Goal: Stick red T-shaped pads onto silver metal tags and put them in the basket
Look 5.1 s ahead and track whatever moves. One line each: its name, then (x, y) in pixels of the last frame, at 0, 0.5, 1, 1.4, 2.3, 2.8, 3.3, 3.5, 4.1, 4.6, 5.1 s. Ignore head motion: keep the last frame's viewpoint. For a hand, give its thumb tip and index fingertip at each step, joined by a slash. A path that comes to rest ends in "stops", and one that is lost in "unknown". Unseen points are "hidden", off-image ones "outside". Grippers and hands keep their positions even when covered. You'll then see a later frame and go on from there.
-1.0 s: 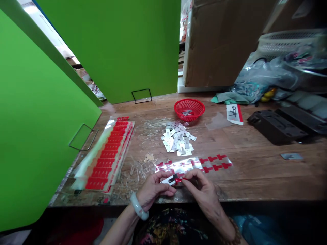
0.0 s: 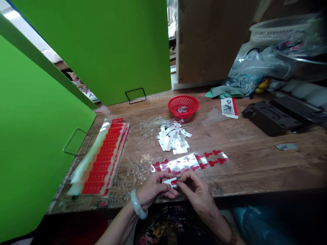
left hand: (176, 188)/(177, 177) (175, 188)/(177, 177) (177, 182)/(176, 178) (174, 177)/(174, 173) (175, 181)/(173, 175) (175, 180)/(173, 175) (176, 180)/(173, 176) (175, 180)/(173, 176) (174, 180)/(173, 177) stops
right hand: (179, 181)/(181, 185) (179, 181)/(181, 185) (178, 181)/(179, 185) (178, 181)/(178, 185) (180, 177)/(178, 180) (179, 177)/(177, 178) (178, 176)/(177, 177) (178, 176)/(178, 174) (177, 173)/(177, 181) (171, 178)/(175, 180) (174, 176)/(174, 181)

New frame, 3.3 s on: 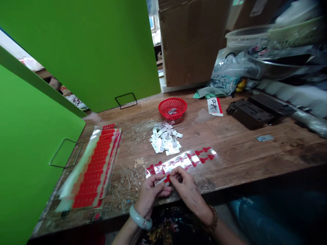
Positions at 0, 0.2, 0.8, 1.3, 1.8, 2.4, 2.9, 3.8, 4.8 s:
silver metal tag: (161, 180) (162, 180) (161, 182) (160, 182) (161, 184) (168, 163) (170, 123) (170, 112) (170, 112)
red T-shaped pad: (167, 180) (166, 180) (166, 181) (166, 180) (164, 184) (170, 163) hidden hidden hidden
silver metal tag: hidden hidden hidden hidden hidden hidden hidden (167, 140) (160, 175)
left hand: (169, 181)/(167, 177) (168, 181)/(166, 177) (167, 181)/(166, 178) (166, 182)/(165, 179) (165, 182)/(165, 181) (156, 173)/(159, 170) (154, 173)/(157, 171) (155, 171)/(157, 170) (159, 170)/(161, 177)
right hand: (172, 177)/(171, 178) (171, 177)/(171, 175) (169, 174)/(170, 181) (164, 180)/(168, 181) (167, 177)/(168, 183) (172, 157)/(175, 160) (172, 122)/(173, 123) (168, 135)/(173, 137) (165, 174)/(169, 178)

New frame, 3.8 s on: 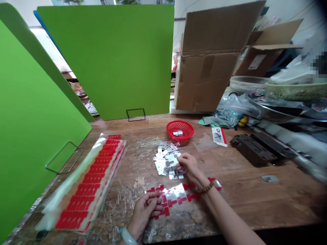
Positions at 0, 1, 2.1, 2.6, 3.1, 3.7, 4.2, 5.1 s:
silver metal tag: (175, 162) (166, 201) (172, 204) (172, 208) (158, 195) (150, 191) (150, 188) (150, 184)
left hand: (159, 196)/(160, 195) (167, 196)/(167, 205) (159, 209)/(168, 204) (160, 216)/(172, 211) (157, 197)/(156, 199) (151, 192)/(148, 193) (151, 188)/(148, 191) (152, 182)/(149, 186)
right hand: (177, 158)/(181, 160) (172, 202)/(175, 207) (180, 206)/(180, 208) (178, 207)/(180, 206) (185, 198)/(185, 200) (171, 194)/(166, 196) (167, 187)/(163, 190) (167, 189)/(162, 190)

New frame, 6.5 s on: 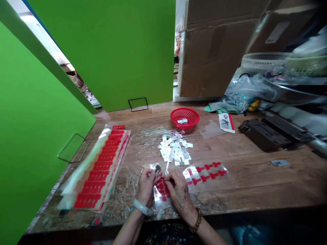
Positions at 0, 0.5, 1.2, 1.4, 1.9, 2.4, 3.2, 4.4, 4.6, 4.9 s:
silver metal tag: (156, 169) (160, 176) (170, 183) (171, 183) (172, 182) (176, 189) (177, 191) (177, 188) (171, 185) (175, 186)
red T-shaped pad: (166, 178) (174, 181) (183, 179) (183, 179) (185, 177) (186, 176) (185, 178) (184, 177) (186, 176) (182, 186)
left hand: (157, 169)/(154, 172) (161, 177)/(160, 173) (170, 186)/(170, 179) (171, 185)/(170, 178) (173, 184)/(170, 179) (170, 200)/(178, 196) (170, 203)/(182, 198) (167, 195)/(176, 192) (169, 189)/(173, 186) (172, 184)/(174, 182)
right hand: (169, 179)/(168, 183) (180, 178)/(181, 180) (187, 178)/(190, 180) (188, 178)/(191, 181) (188, 177)/(191, 178) (190, 178)/(194, 178) (189, 180)/(192, 179) (185, 184)/(190, 179) (189, 179)/(193, 178) (187, 182)/(191, 186)

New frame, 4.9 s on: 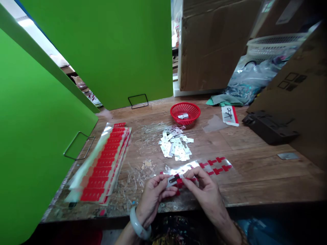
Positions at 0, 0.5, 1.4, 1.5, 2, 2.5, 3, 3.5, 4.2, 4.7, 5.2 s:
silver metal tag: (173, 180) (173, 183) (173, 182) (173, 182) (173, 182) (174, 182) (171, 181) (167, 177) (166, 180) stops
red T-shaped pad: (180, 180) (175, 183) (175, 182) (175, 182) (175, 182) (176, 182) (175, 181) (171, 178) stops
left hand: (170, 178)/(172, 177) (171, 180)/(174, 177) (174, 180)/(175, 177) (173, 180)/(175, 177) (174, 180)/(175, 177) (174, 179)/(175, 177) (177, 182)/(175, 177) (172, 178)/(168, 174) (172, 181)/(170, 176) stops
right hand: (185, 177)/(188, 181) (181, 180)/(183, 185) (180, 181)/(182, 185) (180, 181)/(182, 185) (180, 180)/(182, 185) (180, 181)/(182, 185) (180, 180)/(181, 184) (176, 182)/(174, 186) (178, 178)/(176, 181) stops

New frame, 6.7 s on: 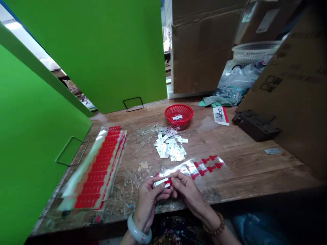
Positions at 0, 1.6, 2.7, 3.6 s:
clear backing strip with red pads: (189, 171) (182, 179) (193, 187) (194, 182)
left hand: (167, 183)/(165, 178) (155, 186)/(157, 180) (155, 194)/(159, 186) (162, 185)/(165, 174)
right hand: (173, 178)/(169, 180) (199, 158)/(196, 159) (213, 189)/(208, 186) (171, 158)/(168, 153)

